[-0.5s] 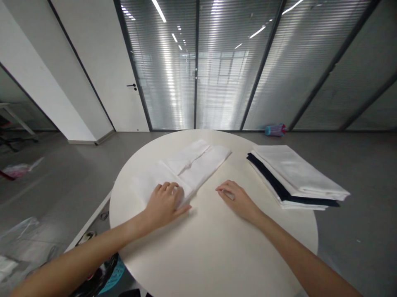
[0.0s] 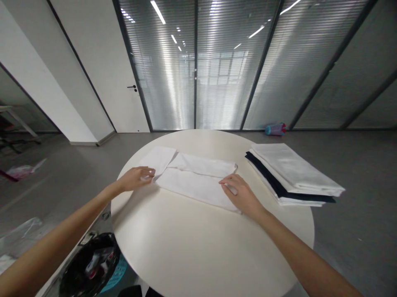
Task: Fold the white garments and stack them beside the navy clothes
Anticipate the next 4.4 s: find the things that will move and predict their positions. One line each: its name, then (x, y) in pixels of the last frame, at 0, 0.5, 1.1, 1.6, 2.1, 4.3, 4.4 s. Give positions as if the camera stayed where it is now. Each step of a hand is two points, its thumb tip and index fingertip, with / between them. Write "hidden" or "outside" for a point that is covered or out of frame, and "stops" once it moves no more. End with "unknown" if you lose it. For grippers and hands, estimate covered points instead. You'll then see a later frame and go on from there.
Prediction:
white garment: (189, 174) (194, 194) (194, 221) (195, 225) (196, 194) (194, 183) (195, 184)
left hand: (154, 179)/(156, 177) (179, 170)/(184, 161) outside/(170, 253) (147, 266)/(164, 256) (175, 185)/(170, 197) (201, 180)/(205, 177) unknown
right hand: (223, 185)/(218, 186) (239, 198)/(229, 191) outside/(222, 274) (240, 274)/(223, 272) (219, 192)/(216, 195) (199, 179)/(196, 181) (201, 188)/(197, 188)

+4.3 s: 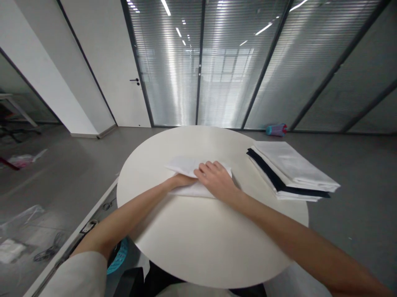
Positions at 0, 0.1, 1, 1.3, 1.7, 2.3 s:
white garment: (197, 176) (199, 176) (197, 180) (198, 182) (201, 182) (204, 182)
right hand: (202, 171)/(199, 173) (204, 180)/(200, 180) (212, 197)/(210, 193) (199, 176)/(199, 164) (205, 175)/(206, 163) (215, 168)/(211, 165)

